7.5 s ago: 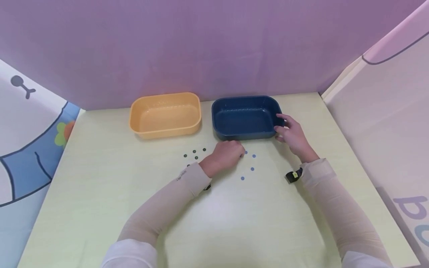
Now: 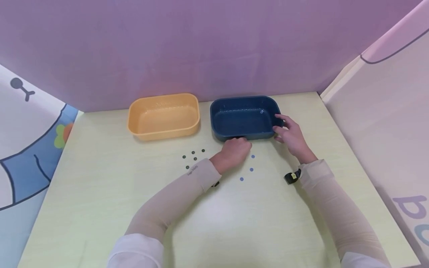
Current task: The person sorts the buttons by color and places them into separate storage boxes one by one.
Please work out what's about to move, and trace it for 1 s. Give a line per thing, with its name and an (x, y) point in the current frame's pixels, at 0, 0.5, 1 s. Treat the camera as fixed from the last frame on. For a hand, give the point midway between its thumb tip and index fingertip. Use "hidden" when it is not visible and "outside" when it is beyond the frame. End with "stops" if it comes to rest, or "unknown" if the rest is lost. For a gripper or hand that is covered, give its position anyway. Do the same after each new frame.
left hand: (244, 150) (246, 152) (253, 149)

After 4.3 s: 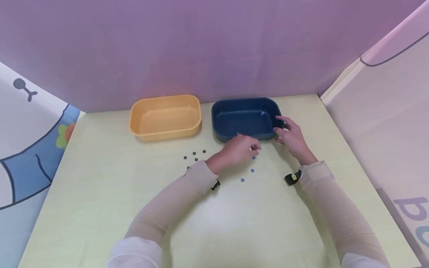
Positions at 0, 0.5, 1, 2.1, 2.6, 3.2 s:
small blue button: (254, 158) hidden hidden hidden hidden (259, 147)

